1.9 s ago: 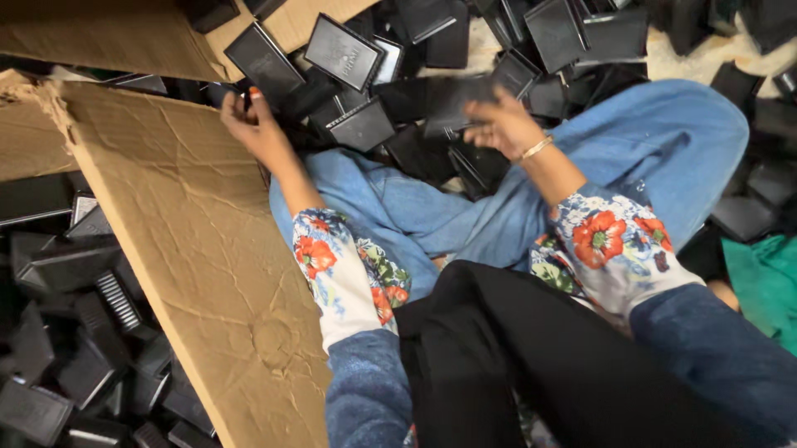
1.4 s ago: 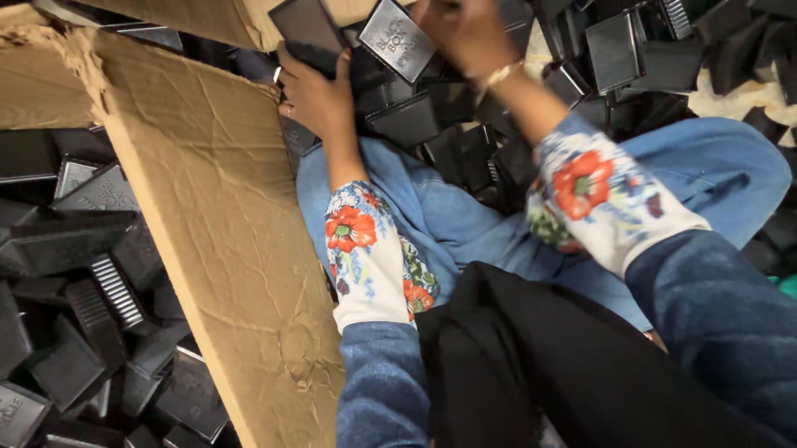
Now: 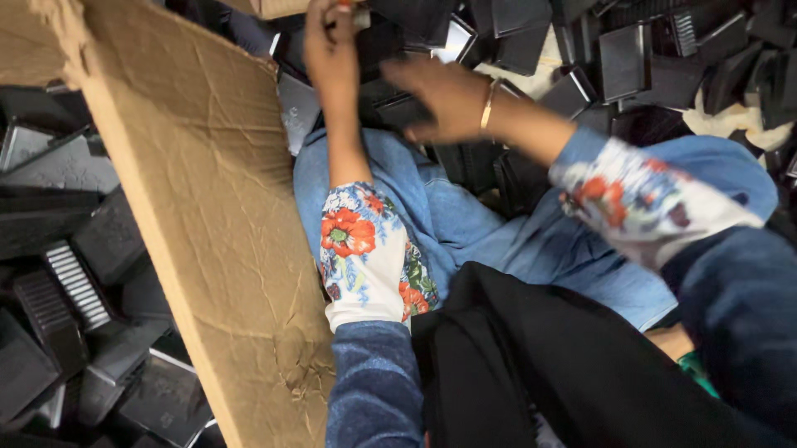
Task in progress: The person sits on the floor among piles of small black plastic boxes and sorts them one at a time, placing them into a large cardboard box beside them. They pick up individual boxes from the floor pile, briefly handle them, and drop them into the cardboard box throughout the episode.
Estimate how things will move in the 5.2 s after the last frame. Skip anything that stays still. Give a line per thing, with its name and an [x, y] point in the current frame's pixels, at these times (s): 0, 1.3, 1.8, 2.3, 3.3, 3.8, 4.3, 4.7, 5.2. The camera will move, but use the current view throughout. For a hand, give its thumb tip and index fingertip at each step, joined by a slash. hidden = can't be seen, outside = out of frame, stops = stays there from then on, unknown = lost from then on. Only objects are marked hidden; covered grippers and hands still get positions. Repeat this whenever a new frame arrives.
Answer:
open cardboard carton: [280, 5] [280, 5] outside outside outside stops
black plastic box half: hidden hidden hidden hidden hidden hidden [426, 109] [411, 115] [364, 87]
ribbed black plastic box: hidden hidden hidden hidden hidden hidden [505, 176] [505, 176] [466, 187]
ribbed black plastic box: hidden hidden hidden hidden hidden [419, 94] [504, 89] [540, 135] [540, 135]
left hand: outside outside [312, 14]/outside [333, 10]/outside [242, 9]/outside [324, 66]/[311, 41] [418, 126]/[402, 70] [400, 141]/[395, 90] [377, 88]/[354, 68]

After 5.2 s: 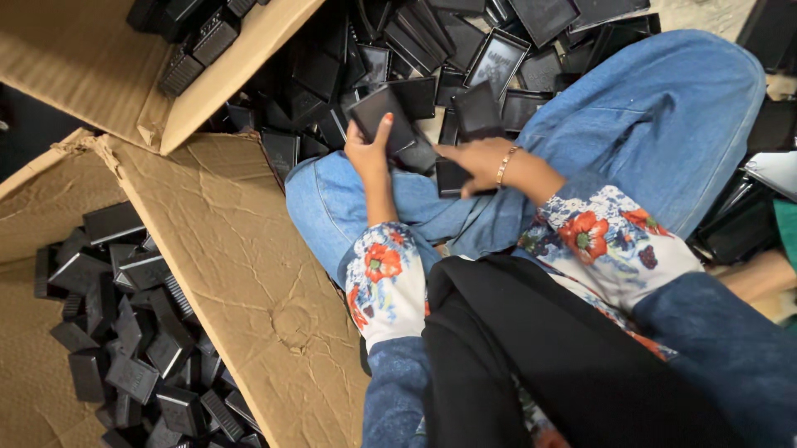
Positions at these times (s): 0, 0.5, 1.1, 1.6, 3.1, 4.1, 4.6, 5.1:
black plastic box half: [381, 119] [410, 140] hidden hidden hidden hidden hidden hidden
ribbed black plastic box: [456, 177] [428, 130] [447, 146] [474, 161] [420, 184] [429, 177] [441, 188] [449, 188]
ribbed black plastic box: [478, 112] [478, 112] [478, 112] [478, 112] [455, 118] [468, 113] [456, 124] [458, 136]
left hand: [391, 117]/[371, 108] [404, 136]/[422, 118] [435, 135]/[439, 121] [464, 150]/[479, 139] [393, 144]/[413, 158] [416, 130]/[429, 128] [434, 137]/[443, 124] [448, 137]/[455, 121]
right hand: [460, 189]/[438, 142] [426, 148]/[433, 94] [442, 138]/[452, 103] [459, 120]/[460, 129] [471, 113]/[475, 85] [487, 81]/[483, 74] [445, 117]/[455, 81] [449, 120]/[452, 90]

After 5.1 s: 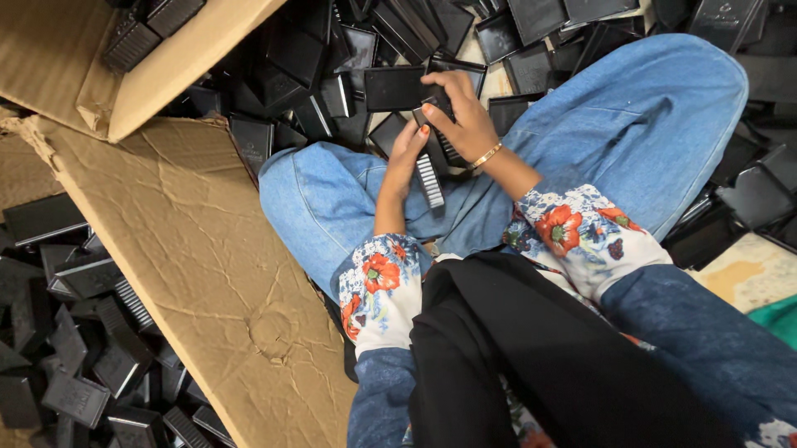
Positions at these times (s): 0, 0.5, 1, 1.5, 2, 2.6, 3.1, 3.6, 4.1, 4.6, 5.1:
ribbed black plastic box: [430, 182] [434, 191] [441, 189] [441, 195] hidden hidden hidden hidden hidden hidden hidden
ribbed black plastic box: [441, 128] [444, 145] [455, 150] [451, 140] hidden hidden hidden hidden hidden hidden hidden
black plastic box half: hidden hidden hidden hidden hidden hidden [427, 21] [397, 129] [390, 127] [407, 151] hidden
ribbed black plastic box: hidden hidden hidden hidden hidden hidden hidden [466, 101] [440, 90] [413, 123] [424, 159]
left hand: [423, 128]/[429, 112] [436, 134]/[441, 118] [454, 154]/[448, 122] [454, 167]/[438, 111] outside [406, 132]/[396, 115] [418, 112]/[400, 95] [373, 117]/[386, 98] [373, 120]/[388, 103] [391, 119]/[402, 106] [404, 133]/[420, 123]
right hand: [426, 110]/[429, 79] [433, 115]/[428, 94] [439, 97]/[435, 112] [443, 67]/[428, 100] [457, 52]/[456, 46] [459, 106]/[443, 88] [421, 47]/[433, 14] [481, 116]/[449, 96] [440, 92]/[440, 62] [405, 120]/[409, 83] [408, 124]/[407, 119]

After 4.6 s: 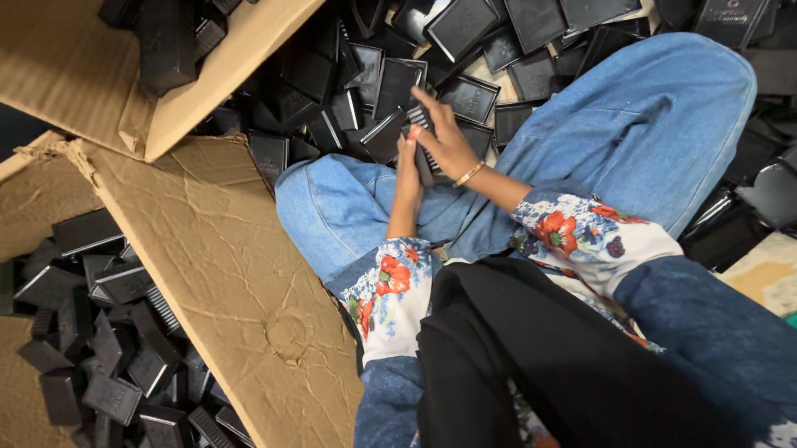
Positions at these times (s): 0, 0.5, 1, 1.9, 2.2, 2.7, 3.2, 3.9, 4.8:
ribbed black plastic box: [425, 134] [436, 169] [453, 163] [384, 171] [399, 186] [409, 194] [410, 189] [435, 202] [442, 218]
black plastic box half: hidden hidden hidden [401, 134] [403, 114] [391, 129] [391, 129] hidden hidden
embossed ribbed black plastic box: hidden hidden hidden hidden hidden hidden [443, 101] [430, 139] [456, 174]
left hand: [404, 131]/[414, 118] [417, 144]/[433, 134] [452, 159]/[447, 131] [347, 161]/[364, 148] [359, 156]/[377, 150] [372, 145]/[396, 131] [374, 138]/[391, 134] [418, 142]/[422, 127] [450, 174]/[455, 160]
right hand: [417, 132]/[420, 95] [419, 135]/[418, 130] [431, 99]/[433, 118] [423, 153]/[415, 138] [423, 132]/[428, 122] [437, 151]/[442, 140] [455, 115]/[452, 95] [421, 123]/[422, 94] [424, 131]/[440, 147]

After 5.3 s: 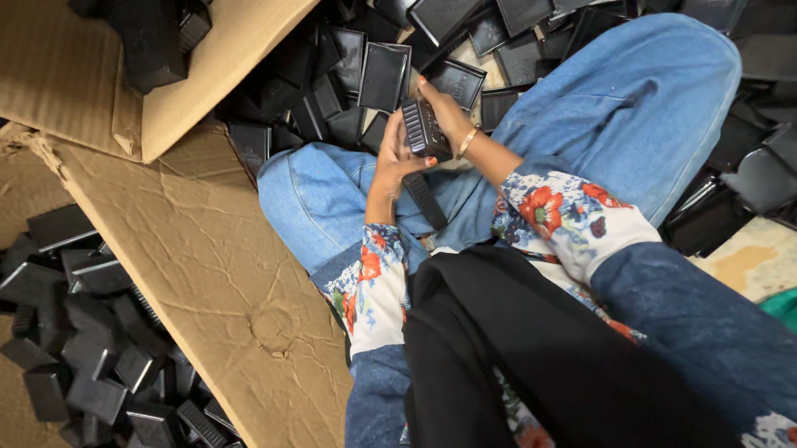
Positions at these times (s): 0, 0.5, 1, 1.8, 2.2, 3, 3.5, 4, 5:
ribbed black plastic box: [425, 200] [403, 180] hidden hidden hidden hidden hidden hidden hidden
embossed ribbed black plastic box: [426, 132] [394, 122] [433, 126] [413, 69] hidden hidden hidden hidden hidden
black plastic box half: hidden hidden hidden hidden hidden hidden [400, 79] [386, 130] [417, 134]
ribbed black plastic box: hidden hidden hidden hidden hidden hidden hidden [461, 81] [431, 113]
left hand: [432, 163]/[412, 105] [336, 132]/[369, 104] [352, 122]/[374, 96] [390, 109]/[397, 93] [399, 110]/[378, 95] [356, 125]/[358, 112] [360, 87]/[287, 74] [365, 129]/[385, 113] [418, 135]/[414, 109]
right hand: [421, 74]/[410, 101] [400, 120]/[401, 99] [439, 137]/[447, 94] [421, 73]/[419, 25] [472, 72]/[468, 58] [438, 88]/[440, 67] [418, 70]/[422, 71] [460, 89]/[473, 46] [422, 122]/[422, 68]

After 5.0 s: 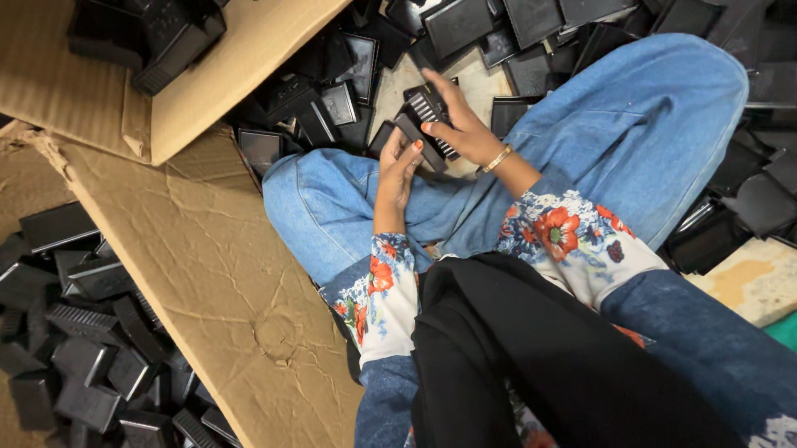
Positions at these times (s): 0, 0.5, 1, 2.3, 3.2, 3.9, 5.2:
ribbed black plastic box: [433, 122] [427, 147] [457, 175] [416, 151] hidden hidden hidden
glossy black plastic box half: hidden [432, 102] [432, 102] [432, 102] [408, 116] [359, 138] [449, 154]
left hand: [419, 143]/[415, 117] [421, 153]/[419, 128] [450, 177]/[455, 153] [401, 148]/[393, 137] [410, 137]/[370, 105] [313, 127]/[344, 107] [436, 146]/[443, 129]
right hand: [424, 130]/[426, 77] [416, 140]/[418, 103] [433, 125]/[441, 144] [464, 76]/[451, 84] [425, 108]/[420, 105] [398, 164]/[389, 101] [419, 103]/[424, 121]

